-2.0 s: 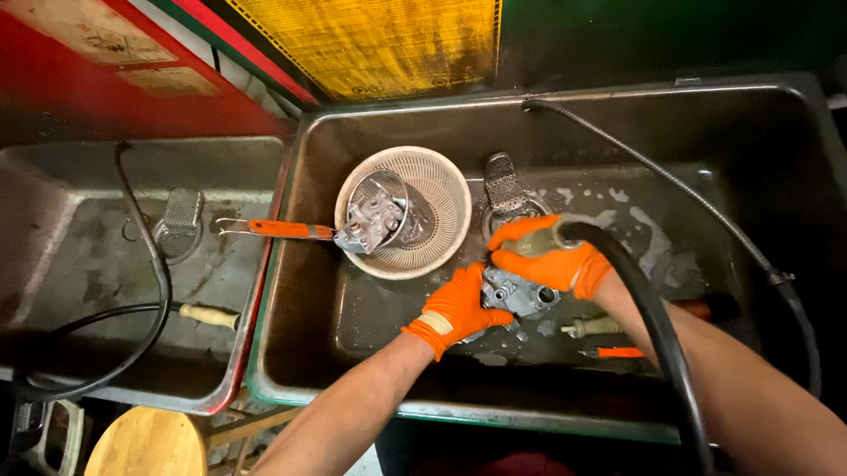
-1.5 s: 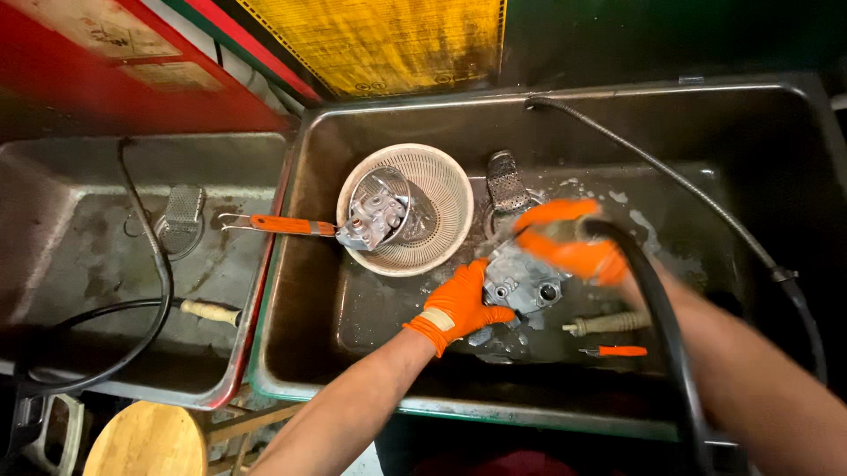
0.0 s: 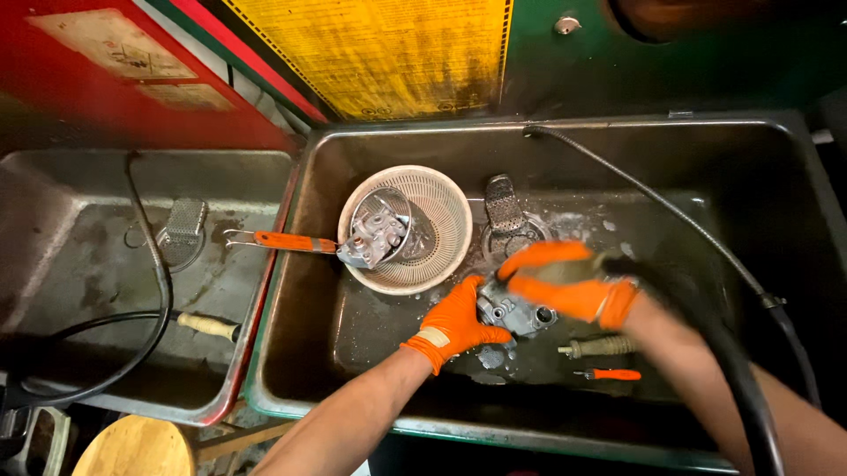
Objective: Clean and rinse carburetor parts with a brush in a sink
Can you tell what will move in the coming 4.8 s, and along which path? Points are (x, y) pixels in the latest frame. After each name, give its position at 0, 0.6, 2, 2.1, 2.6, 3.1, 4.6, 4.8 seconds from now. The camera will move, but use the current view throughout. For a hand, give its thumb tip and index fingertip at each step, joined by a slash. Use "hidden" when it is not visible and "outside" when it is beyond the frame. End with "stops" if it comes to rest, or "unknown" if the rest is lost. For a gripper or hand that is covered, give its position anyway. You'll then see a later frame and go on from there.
cleaning brush on black hose: (559, 271) (572, 260) (607, 271) (609, 267) (601, 277) (587, 290) (586, 304) (603, 291)
right hand: (503, 288)/(496, 275) (532, 256)/(523, 240) (562, 287)/(557, 273) (562, 276)/(556, 262) (549, 293)/(540, 277) (538, 302)/(524, 293) (557, 327)/(538, 304) (564, 308)/(550, 292)

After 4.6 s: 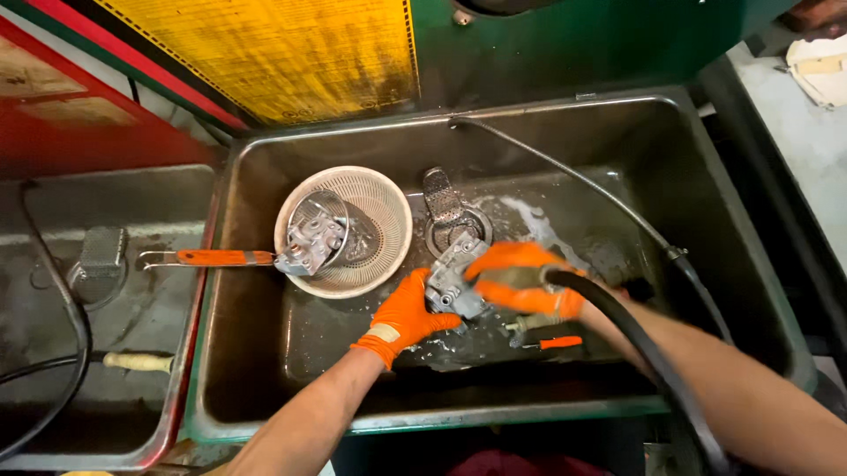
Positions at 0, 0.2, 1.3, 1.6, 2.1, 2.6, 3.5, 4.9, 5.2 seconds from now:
cleaning brush on black hose: (516, 276) (531, 262) (500, 295) (507, 282) (501, 300) (503, 293) (527, 294) (569, 341) (587, 362)
left hand: (460, 323)/(431, 278) (460, 322)/(430, 276) (461, 325)/(429, 277) (462, 325)/(430, 277) (463, 324)/(430, 276) (462, 324)/(429, 277) (460, 324)/(429, 275) (471, 263)/(439, 238) (491, 250)/(462, 228)
right hand: (493, 301)/(473, 282) (499, 283)/(484, 270) (466, 300)/(449, 277) (479, 301)/(461, 279) (478, 330)/(459, 309) (488, 314)/(462, 282) (495, 318)/(482, 306) (531, 349)/(520, 331) (552, 363)/(540, 337)

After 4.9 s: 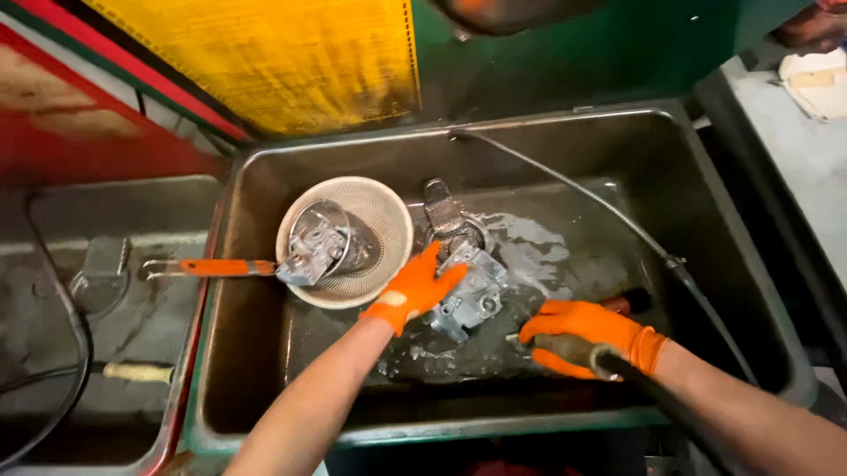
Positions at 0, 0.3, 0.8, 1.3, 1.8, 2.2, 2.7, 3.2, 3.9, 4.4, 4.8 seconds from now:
gray metal carburetor body: (468, 290) (469, 296) (491, 304) (468, 300) (448, 306) (443, 296) (454, 313) (466, 310) (465, 310) (446, 299) (471, 313)
cleaning brush on black hose: (569, 349) (587, 370) (611, 339) (579, 319) (511, 306) (505, 334) (514, 308) (515, 297) (520, 299) (493, 328) (543, 278)
left hand: (471, 271)/(439, 247) (490, 258)/(461, 237) (492, 340)/(487, 272) (461, 334)/(450, 261) (453, 333)/(451, 263) (451, 336)/(448, 268) (450, 340)/(449, 270) (455, 338)/(452, 269) (456, 337)/(452, 270) (455, 334)/(453, 275) (459, 344)/(456, 279)
right hand: (531, 357)/(520, 339) (552, 371)/(540, 345) (566, 319)/(550, 306) (510, 313)/(498, 278) (461, 325)/(443, 310) (490, 344)/(433, 284) (443, 302)/(429, 285) (512, 347)/(465, 275) (491, 312)/(469, 266) (459, 319)/(460, 293) (492, 291)/(501, 283)

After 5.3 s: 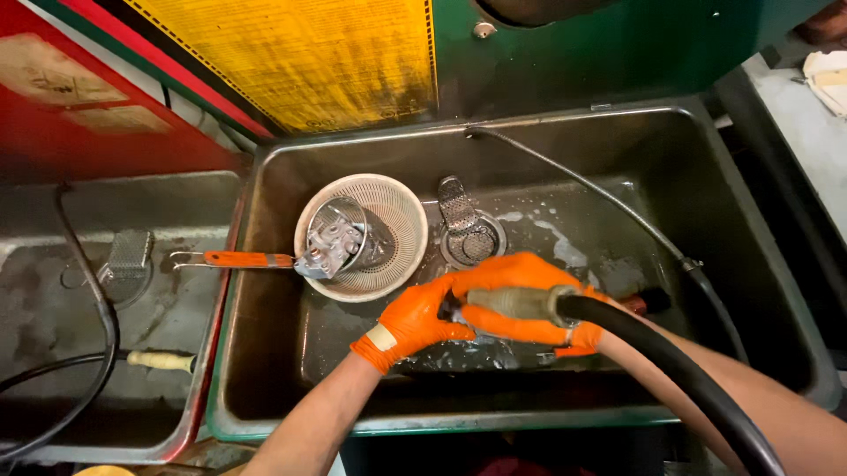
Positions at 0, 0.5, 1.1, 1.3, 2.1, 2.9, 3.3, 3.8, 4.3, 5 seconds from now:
gray metal carburetor body: (459, 312) (467, 310) (481, 299) (487, 306) (490, 305) (484, 301) (468, 292) (491, 303) (499, 323) (479, 322)
cleaning brush on black hose: (513, 303) (526, 294) (569, 304) (574, 268) (587, 296) (564, 276) (537, 312) (578, 308) (592, 301) (572, 320)
left hand: (476, 340)/(466, 283) (479, 335)/(464, 276) (472, 333)/(467, 268) (475, 335)/(471, 272) (476, 336)/(473, 275) (469, 331)/(466, 269) (462, 325)/(456, 266) (493, 344)/(504, 257) (486, 349)/(493, 284) (463, 353)/(476, 290)
right hand: (478, 297)/(463, 285) (497, 296)/(480, 284) (542, 311)/(523, 301) (545, 277)/(526, 274) (554, 300)/(539, 305) (525, 296)/(515, 290) (502, 318)/(493, 311) (531, 312)/(519, 305) (546, 311)/(534, 306) (519, 287)/(500, 291)

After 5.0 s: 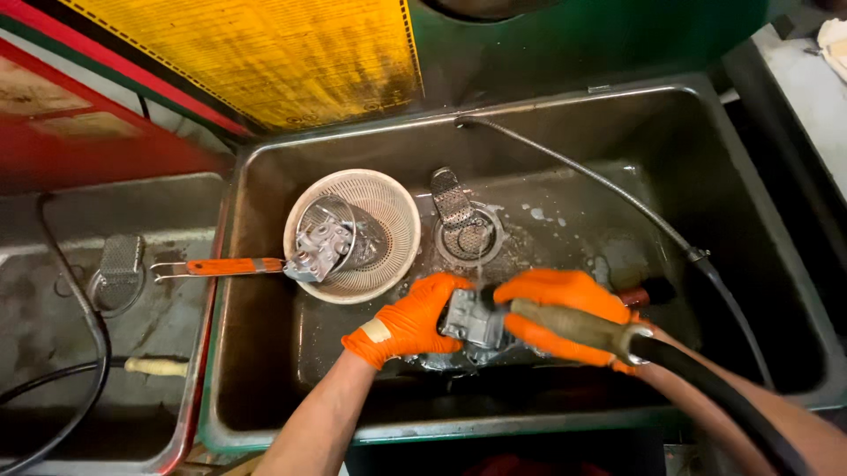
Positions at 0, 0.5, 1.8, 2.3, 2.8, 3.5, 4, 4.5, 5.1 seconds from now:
gray metal carburetor body: (474, 321) (466, 326) (464, 316) (455, 306) (456, 311) (462, 324) stops
cleaning brush on black hose: (566, 324) (548, 327) (532, 305) (550, 336) (561, 317) (534, 327) (550, 318) (553, 348) (554, 324)
left hand: (458, 354)/(469, 289) (447, 354)/(465, 287) (444, 340)/(454, 275) (440, 331)/(446, 270) (435, 328)/(445, 271) (448, 354)/(461, 292) (444, 349)/(466, 290) (447, 348)/(466, 283) (443, 349)/(462, 290)
right hand: (509, 292)/(491, 293) (495, 306)/(486, 291) (479, 299)/(468, 295) (489, 336)/(468, 311) (503, 329)/(487, 304) (484, 377)/(483, 416) (501, 315)/(490, 298) (505, 331)/(489, 326) (497, 324)/(479, 305)

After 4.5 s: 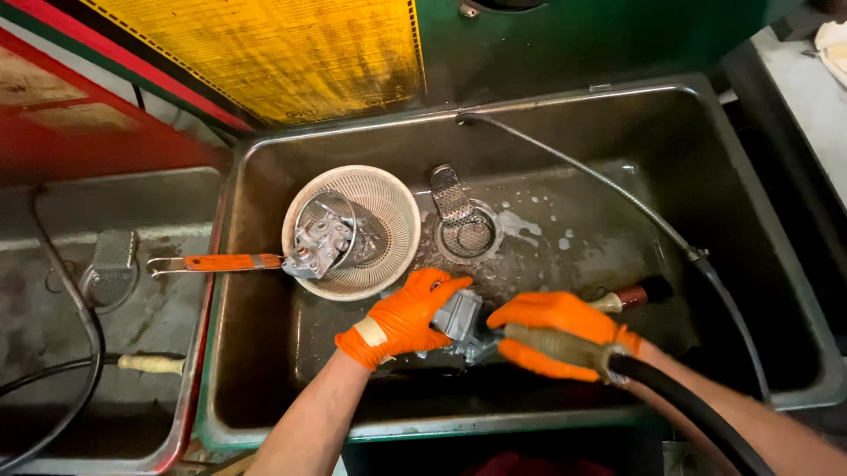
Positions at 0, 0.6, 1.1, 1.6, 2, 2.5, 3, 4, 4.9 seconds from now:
gray metal carburetor body: (463, 321) (464, 325) (458, 321) (464, 313) (449, 335) (446, 338) (468, 315) (454, 301) (459, 315)
cleaning brush on black hose: (556, 345) (556, 322) (549, 324) (545, 304) (529, 364) (521, 369) (568, 337) (529, 388) (533, 367)
left hand: (447, 346)/(466, 281) (442, 347)/(462, 288) (442, 342)/(463, 286) (456, 345)/(462, 278) (454, 290)/(442, 259) (447, 294)/(448, 267) (457, 336)/(453, 268) (420, 284)/(423, 248) (436, 291)/(446, 256)
right hand: (508, 329)/(491, 323) (500, 322)/(482, 302) (491, 338)/(474, 322) (501, 303)/(500, 319) (470, 356)/(460, 329) (467, 351)/(454, 337) (518, 324)/(502, 310) (498, 366)/(486, 337) (481, 367)/(465, 339)

